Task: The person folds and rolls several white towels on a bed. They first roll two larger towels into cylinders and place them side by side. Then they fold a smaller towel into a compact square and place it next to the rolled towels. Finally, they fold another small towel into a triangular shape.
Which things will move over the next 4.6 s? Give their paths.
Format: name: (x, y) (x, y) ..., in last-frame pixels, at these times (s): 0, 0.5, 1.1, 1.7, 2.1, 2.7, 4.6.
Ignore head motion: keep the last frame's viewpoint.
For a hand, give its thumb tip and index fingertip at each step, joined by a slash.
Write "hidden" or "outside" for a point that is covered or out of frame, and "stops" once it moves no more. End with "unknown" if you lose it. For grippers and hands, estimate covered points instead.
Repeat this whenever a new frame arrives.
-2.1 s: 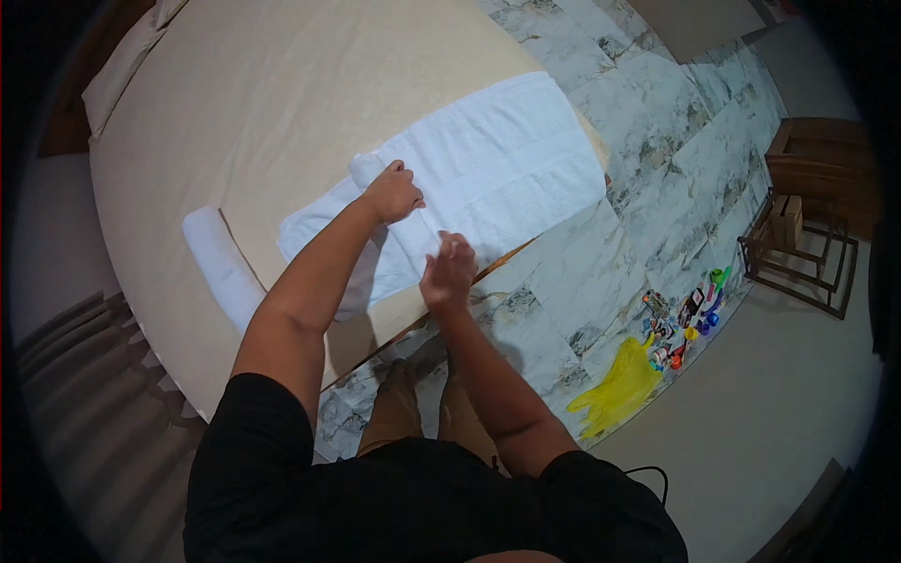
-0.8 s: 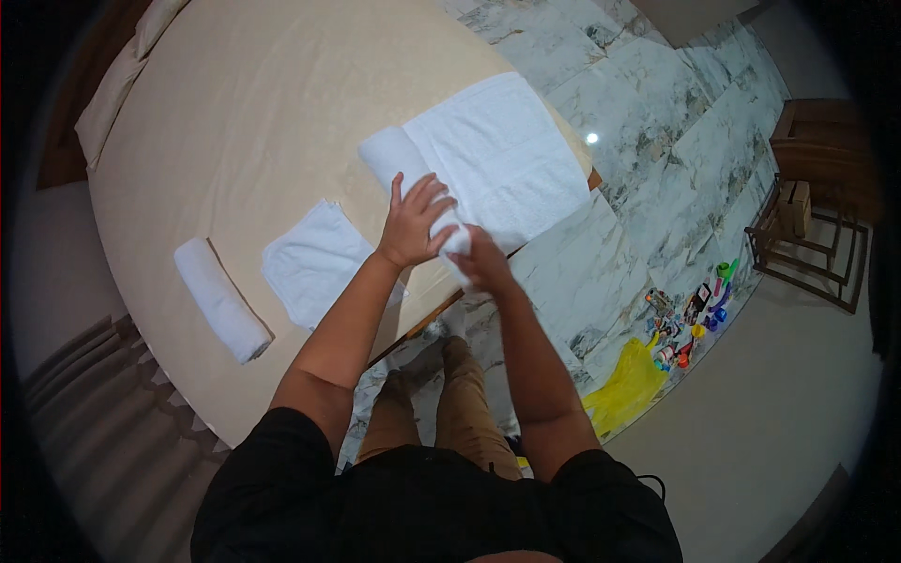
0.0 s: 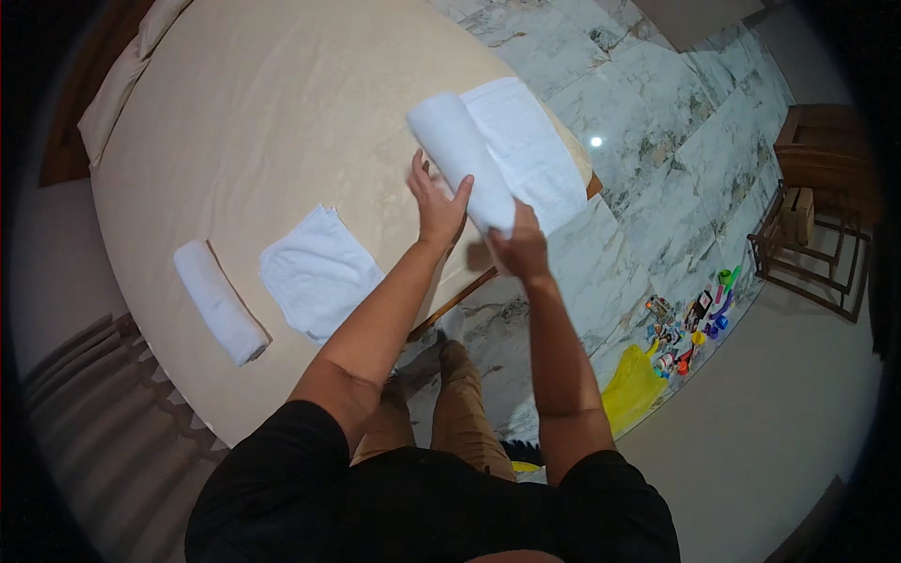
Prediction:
large white bath towel: (472, 162) (490, 153) (467, 179) (463, 189) (464, 195) (284, 243) (224, 284)
left hand: (473, 178)/(438, 156) (511, 192)/(501, 188) (436, 194)/(461, 197) (483, 212)/(458, 201) (495, 266)/(479, 237) (351, 300)/(366, 289) (208, 268)/(223, 257)
right hand: (493, 231)/(511, 200) (508, 219)/(534, 178) (484, 236)/(491, 191) (489, 225)/(512, 200) (491, 191)/(510, 174) (337, 213)/(347, 211) (254, 246)/(270, 236)

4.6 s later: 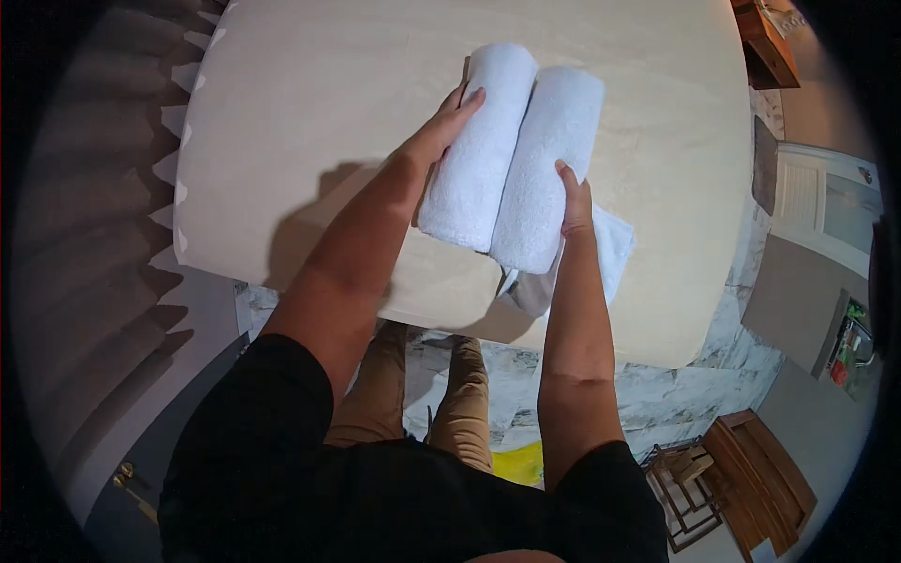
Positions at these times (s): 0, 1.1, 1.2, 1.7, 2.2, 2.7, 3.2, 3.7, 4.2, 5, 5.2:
large white bath towel: (546, 166) (557, 169) (557, 169) (557, 169) (557, 169) (557, 169) (540, 148) (535, 154) stops
small white washcloth: (608, 251) (571, 259) (568, 253) (663, 295) stops
stack of small white washcloths: (608, 253) (570, 260) (567, 254) (659, 294) stops
left hand: (483, 90)/(470, 88) (417, 254)/(427, 249) (446, 276)/(448, 264) (464, 266)/(463, 263) (450, 203)/(432, 192) (479, 124)/(449, 103) (480, 101)/(461, 82) (436, 308)/(435, 280) (497, 336)/(529, 309) (490, 333)/(522, 312) (487, 332)/(519, 311)
right hand: (561, 162)/(554, 160) (586, 282)/(602, 290) (574, 277)/(589, 284) (677, 309)/(685, 301) (523, 275)/(579, 226) (587, 196)/(603, 182) (525, 157)/(559, 131) (583, 297)/(587, 294) (554, 303)/(572, 308) (555, 322)/(560, 318) (555, 323)/(560, 318)

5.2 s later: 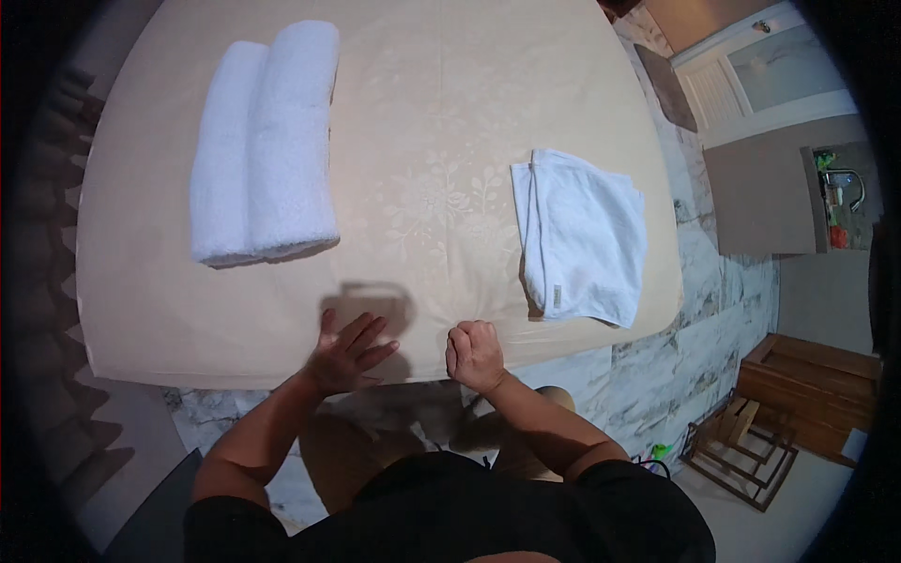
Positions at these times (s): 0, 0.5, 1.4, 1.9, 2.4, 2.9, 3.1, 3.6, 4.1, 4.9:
small white washcloth: (586, 236) (586, 236) (592, 230) (690, 136) (619, 199) (623, 196) (687, 250) (530, 478) (495, 361) (456, 278)
stack of small white washcloths: (580, 236) (580, 236) (588, 240) (688, 147) (615, 216) (616, 226) stops
left hand: (375, 385)/(393, 343) (378, 375)/(391, 332) (384, 371)/(391, 332) (390, 374)/(392, 328) (381, 368)/(386, 331) (384, 366)/(388, 333) (390, 357)/(384, 329) (514, 459)/(527, 450) (412, 366)/(409, 357) (362, 297)/(370, 287)
right hand: (452, 343)/(452, 333) (453, 329)/(453, 326) (557, 270)/(573, 240) (754, 155)/(757, 135) (590, 245)/(607, 222) (646, 235)/(644, 217) (715, 275)/(721, 262) (556, 466)/(554, 459) (598, 292)/(591, 278) (502, 334)/(492, 334)

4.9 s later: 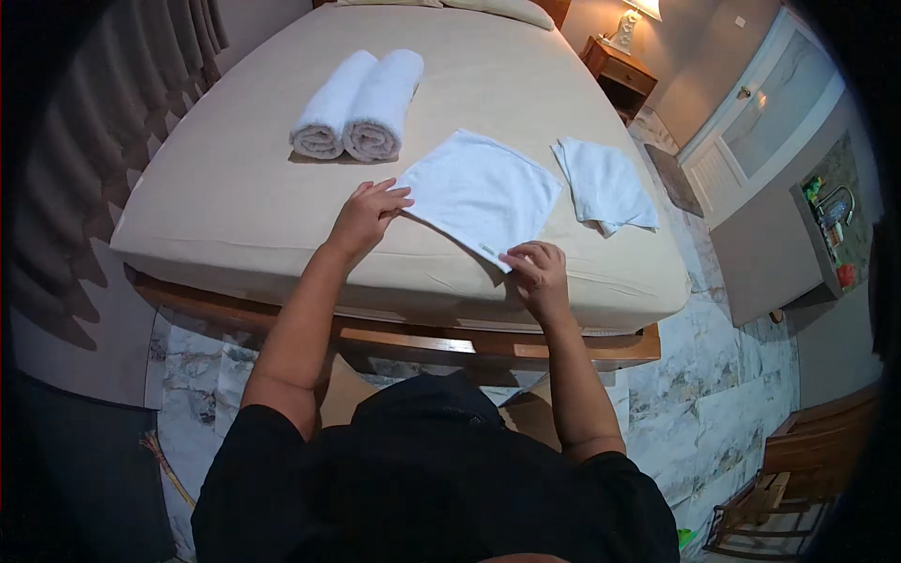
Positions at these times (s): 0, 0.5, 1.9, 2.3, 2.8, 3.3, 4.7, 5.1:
left hand: (400, 212)/(409, 205) (389, 209)/(399, 201) (454, 256)/(456, 233) (464, 259)/(476, 235) (450, 239)/(455, 228) (447, 197)/(438, 204) (468, 219)/(483, 198) (462, 222)/(463, 190)
right hand: (515, 275)/(505, 258) (562, 208)/(570, 201) (536, 249)/(526, 235) (533, 253)/(522, 243) (535, 239)/(532, 231) (514, 193)/(525, 197) (533, 209)/(532, 198) (524, 215)/(525, 197)

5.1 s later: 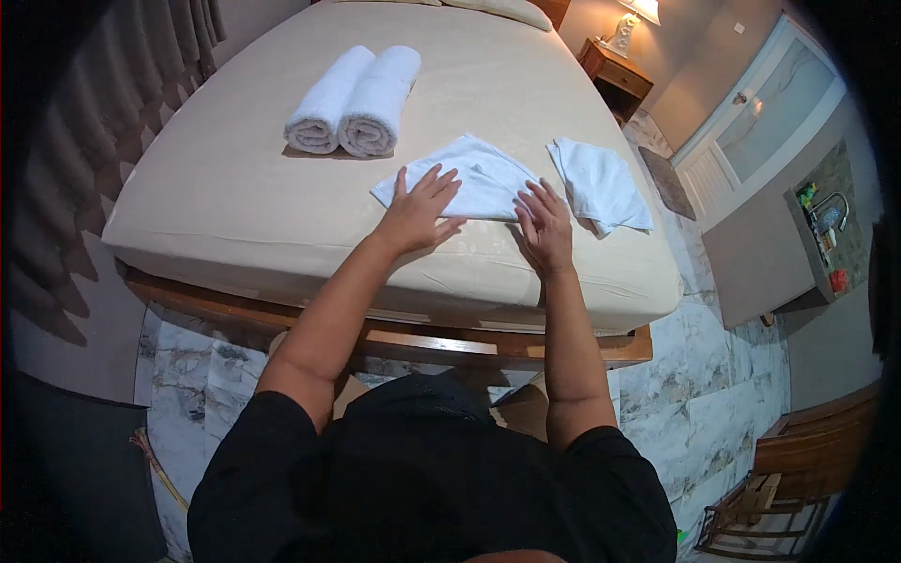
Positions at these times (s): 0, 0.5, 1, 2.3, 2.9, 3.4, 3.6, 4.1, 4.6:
small white washcloth: (476, 182) (466, 185) (467, 178) (466, 169) (462, 164) (464, 160) stops
left hand: (455, 218)/(457, 187) (423, 220)/(422, 209) (415, 200)/(415, 196) (416, 191)/(410, 190) (408, 177)/(407, 175) (416, 177)/(410, 171) (416, 168)/(414, 165) (424, 175)/(414, 175) (427, 162)/(411, 170)
right hand: (518, 213)/(520, 195) (514, 225)/(516, 216) (519, 205)/(519, 200) (521, 191)/(527, 191) (524, 174)/(526, 174) (513, 174)/(517, 170) (519, 165)/(520, 162) (510, 164)/(519, 175) (513, 161)/(519, 164)

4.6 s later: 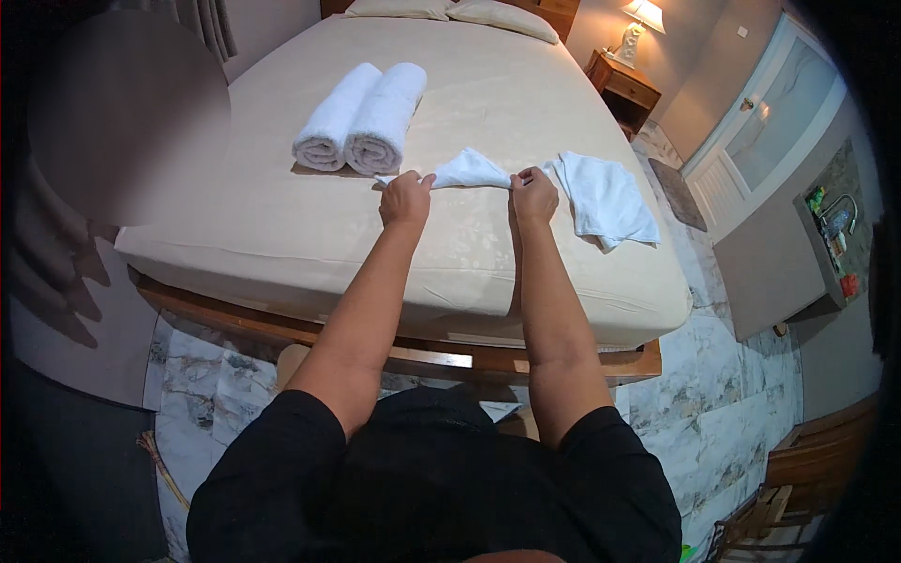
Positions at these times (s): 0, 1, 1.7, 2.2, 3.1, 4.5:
small white washcloth: (469, 172) (473, 174) (463, 205) (442, 307) (437, 341) (423, 339)
left hand: (433, 180)/(418, 188) (426, 177)/(413, 188) (377, 155)/(398, 138) (423, 223)/(437, 236) (448, 309)/(450, 297) (393, 278)/(409, 284)
right hand: (519, 178)/(526, 181) (524, 179)/(537, 183) (570, 201)/(562, 188) (492, 252)/(481, 241) (460, 310)/(454, 306) (459, 355)/(450, 354)

